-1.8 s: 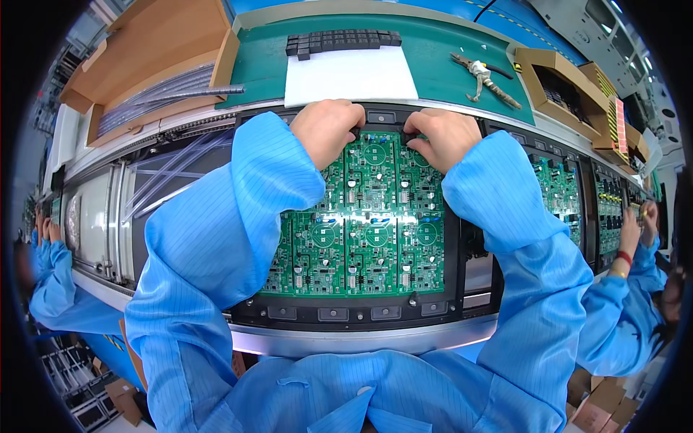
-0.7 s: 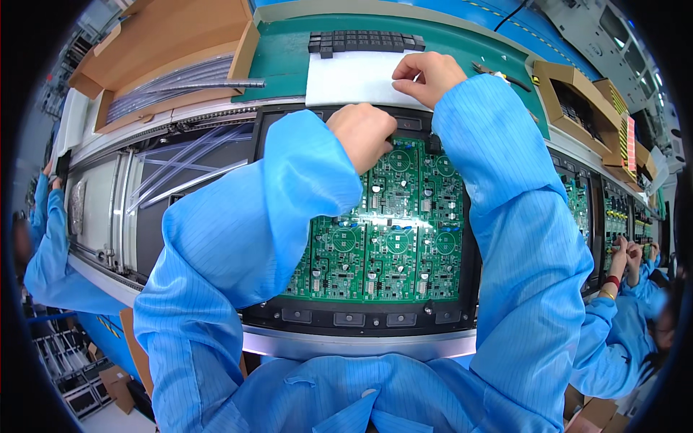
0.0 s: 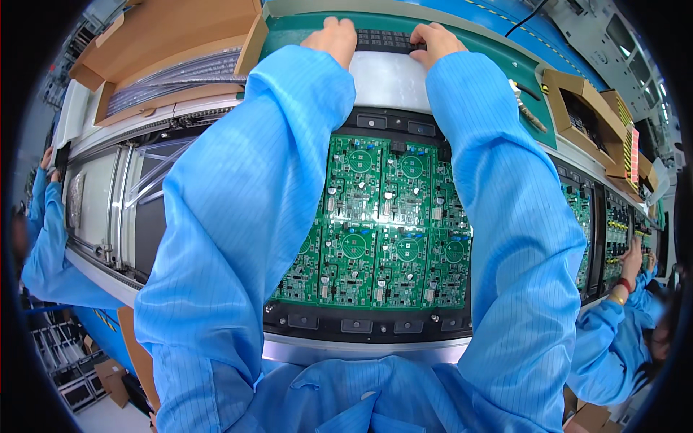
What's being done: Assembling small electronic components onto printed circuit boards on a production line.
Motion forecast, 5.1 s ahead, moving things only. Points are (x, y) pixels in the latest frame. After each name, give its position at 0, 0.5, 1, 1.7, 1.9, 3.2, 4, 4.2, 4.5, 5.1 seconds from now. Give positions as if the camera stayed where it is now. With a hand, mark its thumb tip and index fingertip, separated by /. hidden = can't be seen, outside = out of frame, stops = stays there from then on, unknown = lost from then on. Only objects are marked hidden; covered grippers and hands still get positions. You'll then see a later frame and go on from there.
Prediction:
black connector block: hidden (329, 134) (293, 130) (305, 139) hidden hidden (314, 142) stops
black connector block: (417, 45) (416, 48) (354, 142) (361, 148) stops
black connector block: hidden hidden hidden hidden hidden (375, 103) (399, 184) (403, 201) (410, 233) (410, 233)
left hand: (334, 48)/(338, 41) (322, 139)/(327, 129) (286, 137)/(292, 125) (295, 145)/(302, 133) (300, 135)/(306, 123) (363, 107)/(370, 92) (390, 231)/(401, 218) (393, 216)/(401, 200) (318, 56)/(325, 41) (338, 38)/(333, 27)
right hand: (420, 52)/(417, 42) (415, 51)/(415, 42) (365, 143)/(363, 135) (422, 92)/(417, 81) (449, 70)/(443, 59) (463, 235)/(455, 220) (458, 226)/(456, 209) (451, 180)/(448, 167) (426, 65)/(420, 49) (423, 67)/(424, 60)

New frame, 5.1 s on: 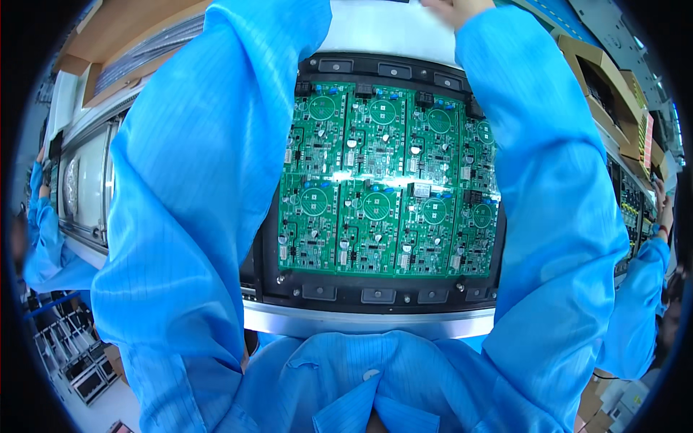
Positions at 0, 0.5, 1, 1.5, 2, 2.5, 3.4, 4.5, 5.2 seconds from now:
clear plastic tube of chips: (164, 52) (164, 52) (164, 52) (164, 52) (164, 63) (137, 234) (233, 295) (200, 250) (196, 263)
black connector block: hidden (281, 155) (286, 185) stops
left hand: outside (276, 160)/(281, 137) (283, 188)/(284, 172) (261, 159)/(262, 143) (210, 46)/(231, 40) (295, 253)/(308, 239) (388, 272)/(401, 246) (362, 251)/(377, 232) (369, 258)/(379, 236)
right hand: (422, 12)/(422, 4) (375, 180)/(364, 168) (379, 186)/(367, 169) (514, 182)/(520, 173) (507, 178)/(517, 184) (507, 185)/(521, 184) (412, 277)/(413, 271) (482, 135)/(483, 123) (472, 130)/(472, 125)

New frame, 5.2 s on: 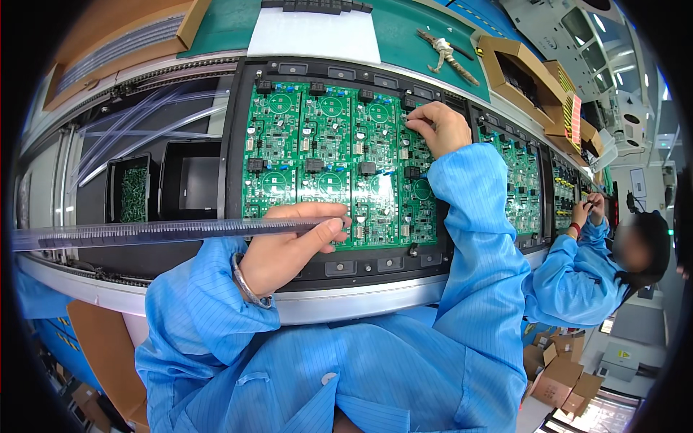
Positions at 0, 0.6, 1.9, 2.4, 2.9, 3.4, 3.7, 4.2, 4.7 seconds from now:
clear plastic tube of chips: (179, 231) (178, 228) (173, 219) (162, 215) (161, 216) (160, 216) (159, 216) (165, 251) (162, 237)
left hand: (339, 227)/(344, 210) (335, 229)/(344, 213) (325, 215)/(332, 200) (317, 203)/(326, 193) (319, 208)/(329, 199) unknown
right hand: (415, 125)/(415, 121) (414, 123)/(414, 121) (344, 224)/(340, 213) (389, 116)/(390, 110) (387, 114)/(387, 109) (375, 115)/(375, 112) (378, 117)/(375, 111) (397, 124)/(377, 114) (430, 137)/(419, 113)

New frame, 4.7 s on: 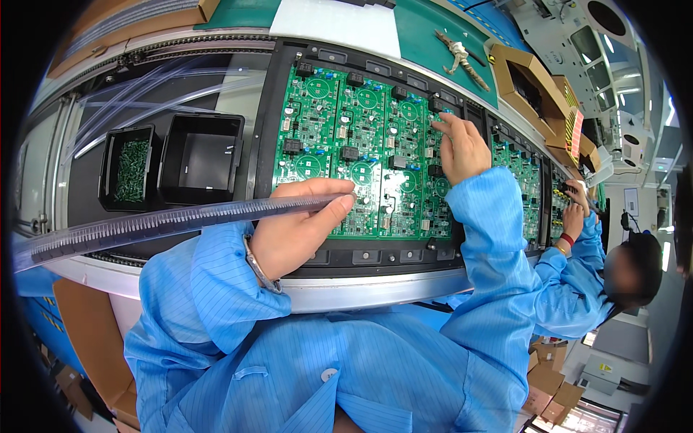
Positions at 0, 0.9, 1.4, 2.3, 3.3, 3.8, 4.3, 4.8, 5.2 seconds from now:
clear plastic tube of chips: (184, 219) (173, 190) (164, 186) (165, 209) (161, 209) (167, 216) (169, 226) (155, 191) (147, 185)
left hand: (346, 206)/(349, 188) (328, 174)/(341, 165) (311, 157)/(321, 152) (324, 171)/(328, 160) (325, 171)/(327, 162) (326, 178)/(329, 168) (323, 179)/(322, 166) (309, 169)/(316, 160) (287, 146)/(304, 144)
right hand: (452, 138)/(445, 115) (354, 186)/(352, 171) (383, 103)/(384, 97) (365, 102)/(366, 100) (367, 103)/(370, 98) (372, 106)/(370, 99) (381, 118)/(364, 108) (337, 178)/(326, 159) (319, 158)/(306, 141)

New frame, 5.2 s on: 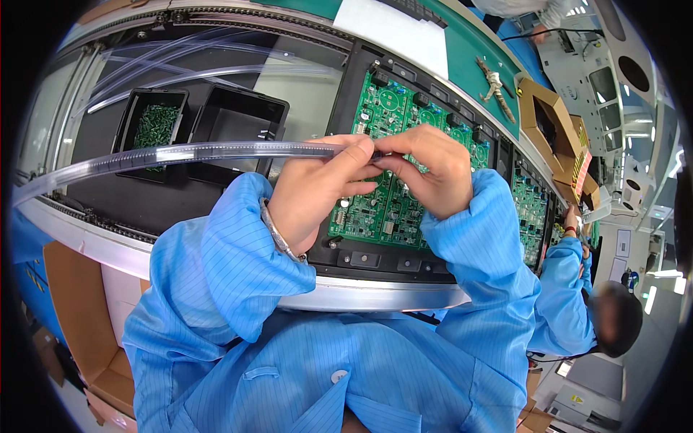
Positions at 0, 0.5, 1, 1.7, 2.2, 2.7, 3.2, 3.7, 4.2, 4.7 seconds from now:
black carrier tray with green circuit boards: (430, 167) (430, 167) (430, 167) (430, 167) (430, 167) (430, 167) (430, 167) (430, 167) (432, 181) (428, 167)
clear plastic tube of chips: (195, 153) (186, 164) (175, 141) (180, 147) (181, 152) (182, 157) (183, 163) (184, 168) (178, 172) (333, 214)
left hand: (368, 146)/(373, 145) (361, 147)/(361, 145) (343, 127)/(351, 129) (356, 145)/(360, 145) unknown
right hand: (384, 162)/(379, 144) (370, 158)/(366, 142) (388, 127)/(387, 114) (401, 110)/(402, 106) (386, 103)/(388, 102) (388, 101)/(391, 100) (396, 116)/(386, 105) (443, 139)/(434, 113) (496, 187)/(506, 172) (477, 205)/(498, 189)

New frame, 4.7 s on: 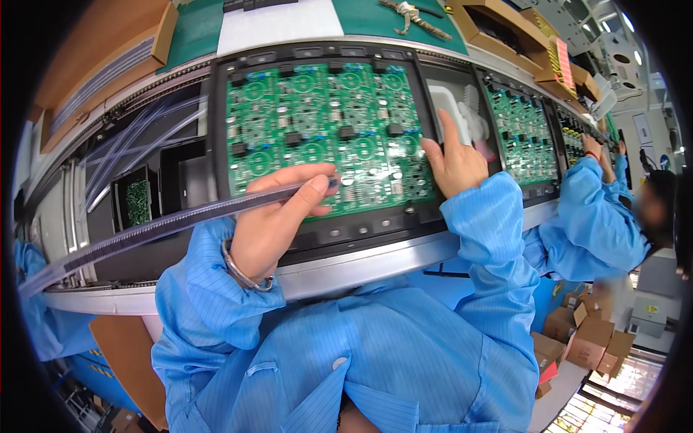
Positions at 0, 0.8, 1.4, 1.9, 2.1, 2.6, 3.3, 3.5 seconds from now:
black carrier tray with green circuit boards: (334, 132) (320, 144) stops
clear plastic tube of chips: (173, 222) (234, 180) (225, 199) (227, 209) (225, 209) (219, 211) (214, 200) hidden
left hand: (324, 182)/(329, 170) (374, 164)/(377, 162) (351, 170)/(356, 163) (354, 171)/(355, 162) stops
right hand: (425, 145)/(445, 115) (404, 159)/(404, 147) (409, 153)/(406, 147) (392, 162)/(390, 158) (390, 160)/(389, 156) (395, 159)/(390, 155) (388, 177)/(377, 163) (369, 181)/(361, 166)

